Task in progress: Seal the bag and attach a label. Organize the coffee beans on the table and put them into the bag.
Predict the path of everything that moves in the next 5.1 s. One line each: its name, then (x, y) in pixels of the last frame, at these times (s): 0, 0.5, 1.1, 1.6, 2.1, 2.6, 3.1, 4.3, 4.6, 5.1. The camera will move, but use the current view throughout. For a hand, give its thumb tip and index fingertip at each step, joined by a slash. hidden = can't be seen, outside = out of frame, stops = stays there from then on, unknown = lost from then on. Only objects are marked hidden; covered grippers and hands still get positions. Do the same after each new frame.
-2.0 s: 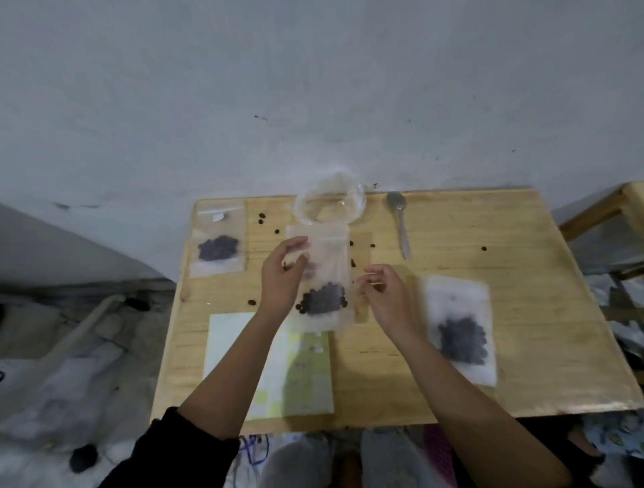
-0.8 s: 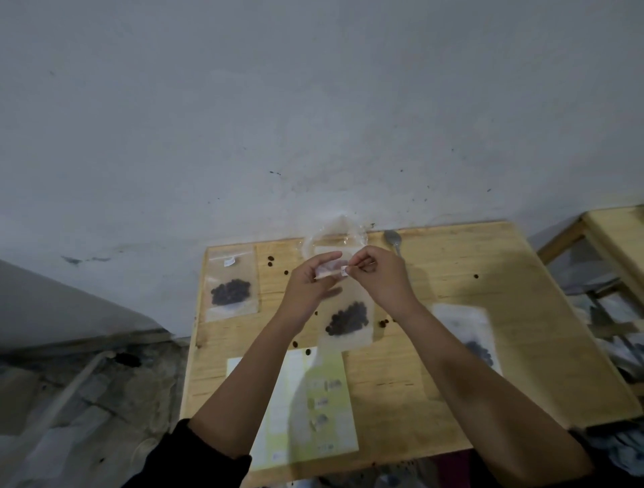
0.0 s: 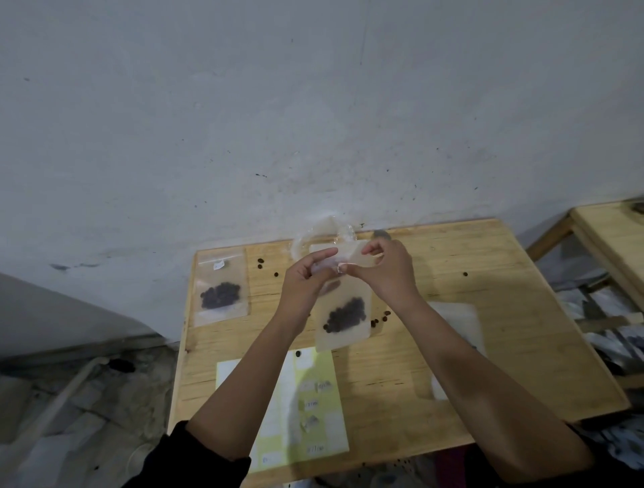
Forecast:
translucent bag of coffee beans: (342, 299) (344, 298) (306, 283) (225, 283) (224, 286) (216, 282) stops
translucent bag of coffee beans: (458, 340) (458, 340) (458, 340) (458, 340) (458, 340) (458, 340) (448, 353) (273, 346) (268, 340) (289, 312)
small white label: (342, 267) (348, 271) (305, 254) (221, 255) (217, 262) stops
small white label: hidden hidden hidden hidden hidden hidden hidden (321, 386) (321, 385) (292, 275)
left hand: (339, 270)/(339, 251) (345, 271)/(341, 254) (290, 265)/(274, 235) (197, 265)/(186, 252) (202, 278)/(188, 265) (254, 255)/(249, 242) (440, 340)/(427, 320) (245, 330)/(243, 321) (237, 325)/(232, 316) (274, 289)/(273, 275)
right hand: (339, 263)/(361, 252) (346, 269)/(370, 246) (319, 255)/(325, 232) (230, 264)/(240, 240) (224, 272)/(231, 251) (288, 259)/(287, 245) (472, 330)/(480, 318) (324, 383)/(328, 371) (325, 382)/(325, 383) (293, 272)/(291, 270)

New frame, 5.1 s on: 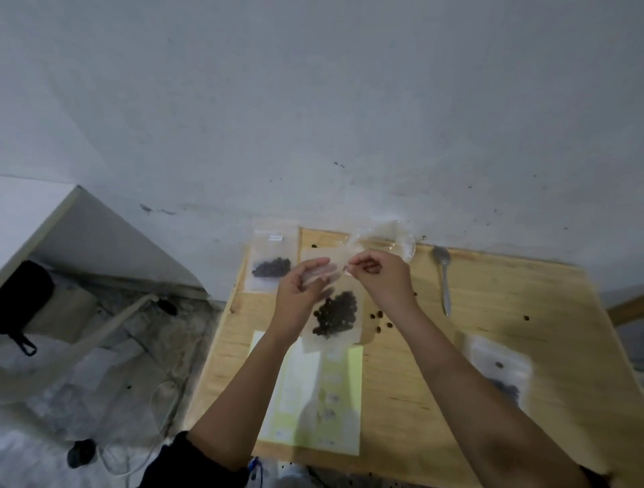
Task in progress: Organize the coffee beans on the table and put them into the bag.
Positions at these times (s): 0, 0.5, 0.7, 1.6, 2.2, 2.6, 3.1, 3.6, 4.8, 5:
translucent bag of coffee beans: (333, 303) (325, 285) (317, 281) (293, 256) (275, 253) (270, 257) stops
translucent bag of coffee beans: (499, 380) (499, 380) (499, 380) (499, 380) (499, 380) (499, 380) (492, 394) (493, 384) (293, 339) (296, 327)
small white label: (346, 269) (327, 250) (320, 248) (299, 228) (277, 231) stops
left hand: (326, 277)/(329, 263) (322, 258)/(326, 241) (314, 254)/(316, 239) (274, 242)/(265, 218) (263, 252)/(251, 238) (296, 237)/(287, 222) (487, 376)/(487, 361) (491, 371)/(476, 341) (274, 317)/(271, 310) (277, 304)/(274, 296)
right hand: (349, 266)/(348, 263) (325, 248)/(327, 246) (315, 245)/(326, 236) (305, 223)/(323, 205) (274, 264)/(283, 243) (327, 258)/(329, 243) (523, 384)/(544, 380) (526, 388)/(540, 378) (342, 382)/(339, 387) (340, 372)/(342, 367)

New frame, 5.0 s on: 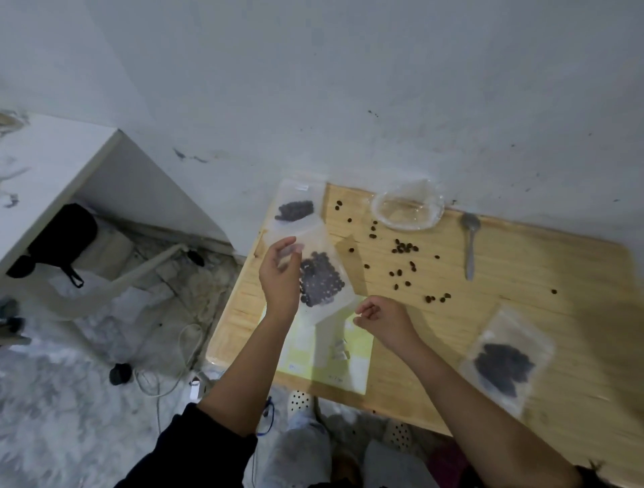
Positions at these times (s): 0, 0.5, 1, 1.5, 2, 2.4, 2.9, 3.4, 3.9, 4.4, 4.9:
translucent bag of coffee beans: (315, 273) (317, 269) (357, 242) (361, 234) (360, 233) (353, 229) (343, 226) (319, 203) (304, 205) (298, 206) (298, 206)
small white label: (357, 315) (350, 327) (369, 213) (369, 201) (362, 204) (358, 203) (353, 199) (326, 175) (310, 182) stops
left hand: (299, 248)/(296, 238) (306, 246)/(302, 239) (361, 221)/(359, 201) (363, 214)/(366, 191) (359, 214)/(362, 190) (355, 200)/(356, 192) (344, 197)/(347, 185) (297, 191)/(297, 171) (295, 196)/(286, 184) (327, 184)/(320, 172) (489, 311)/(489, 293)
right hand: (354, 320)/(357, 316) (351, 327)/(355, 330) (368, 211)/(374, 210) (368, 200)/(372, 200) (360, 200)/(374, 195) (357, 195)/(383, 188) (357, 196)/(371, 184) (331, 177)/(350, 161) (304, 209)/(319, 190) (353, 200)/(358, 186) (533, 356)/(544, 351)

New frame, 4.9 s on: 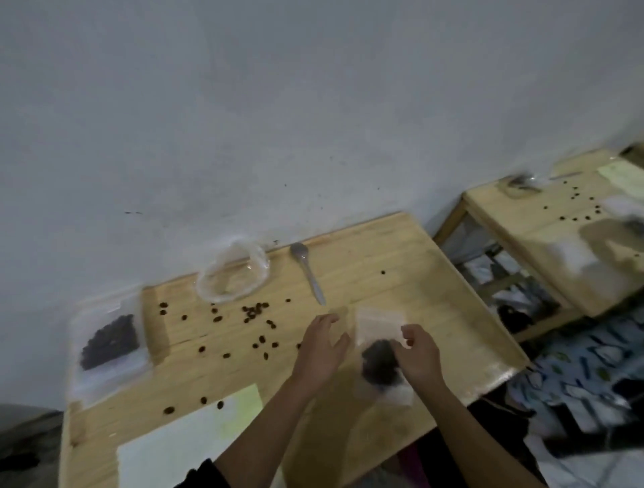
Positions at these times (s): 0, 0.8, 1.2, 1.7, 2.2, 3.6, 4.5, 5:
translucent bag of coffee beans: (382, 355) (364, 340) (217, 365) (170, 444) (206, 381) (204, 352) (161, 358) (115, 339)
small white label: hidden hidden hidden (244, 478) (229, 338) (178, 322) (146, 327) (99, 309)
left hand: (346, 330)/(339, 312) (355, 324)/(357, 311) (194, 353)/(189, 346) (134, 457)/(115, 444) (181, 381)/(161, 359) (175, 342)/(163, 315) (129, 336)/(110, 315) (82, 342)/(55, 330)
right hand: (395, 342)/(400, 331) (379, 326)/(385, 314) (271, 374)/(270, 369) (242, 478)/(250, 472) (225, 340)/(234, 340) (170, 321)/(192, 312) (151, 317)/(146, 302) (114, 348)/(139, 319)

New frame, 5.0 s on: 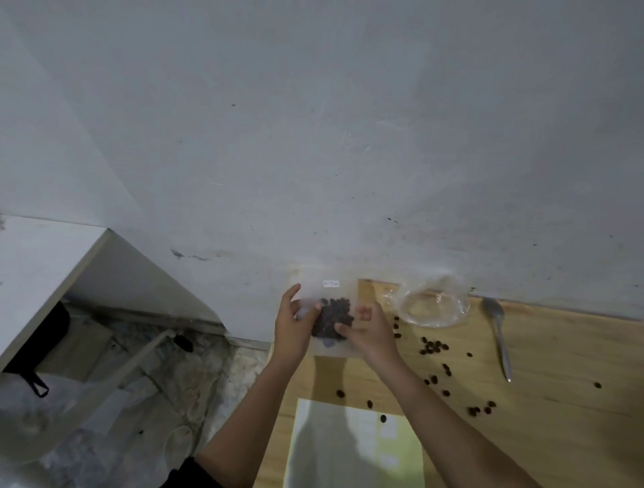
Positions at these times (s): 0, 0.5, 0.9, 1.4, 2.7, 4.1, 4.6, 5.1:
translucent bag of coffee beans: (332, 313) (319, 305) stops
small handful of coffee beans: hidden hidden hidden (342, 391) (386, 416) (399, 399) (495, 409) (488, 418)
left hand: (316, 304)/(300, 284) (310, 301)/(294, 285) (308, 307)/(291, 290) (313, 373)/(309, 362) (353, 398)/(349, 377) (356, 401)/(353, 378) (420, 415)/(400, 379) (425, 415)/(398, 384)
right hand: (336, 322)/(356, 307) (324, 323)/(335, 300) (330, 326)/(336, 302) (335, 395)/(340, 386) (377, 418)/(386, 417) (386, 391)/(387, 402) (471, 406)/(477, 406) (471, 418)/(482, 420)

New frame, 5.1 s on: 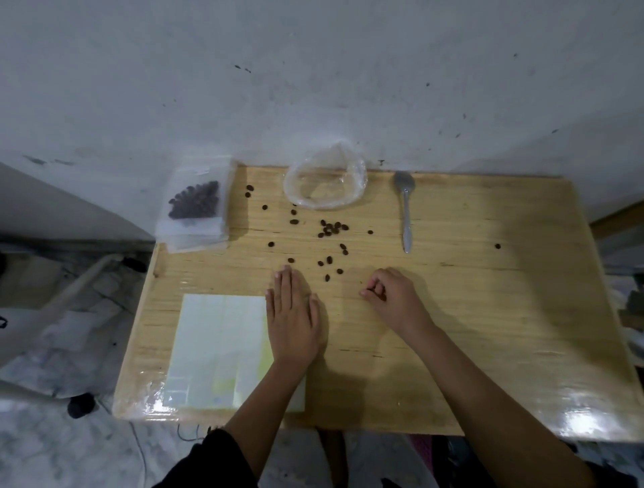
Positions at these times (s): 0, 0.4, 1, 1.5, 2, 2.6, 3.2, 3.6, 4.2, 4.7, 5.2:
small handful of coffee beans: (376, 289) (398, 283) (391, 284) (396, 285) (406, 274) (394, 279) (407, 273) (385, 291) (378, 285) (383, 287) (364, 270)
left hand: (310, 294)/(289, 269) (315, 298)/(293, 275) (316, 299)/(293, 274) (316, 300)/(293, 275) (316, 299)/(294, 274) (316, 299)/(294, 274) (316, 298)/(294, 274) (315, 298)/(293, 275) (316, 298)/(294, 275) (316, 299)/(294, 274) (294, 293)/(271, 272)
right hand: (361, 292)/(369, 292) (398, 274)/(396, 277) (375, 284)/(380, 285) (384, 281)/(386, 287) (384, 278)/(387, 277) (385, 275)/(382, 276) (397, 264)/(391, 272) (388, 281)/(384, 280) (358, 290)/(364, 286) (375, 271)/(370, 282) (341, 270)/(344, 272)

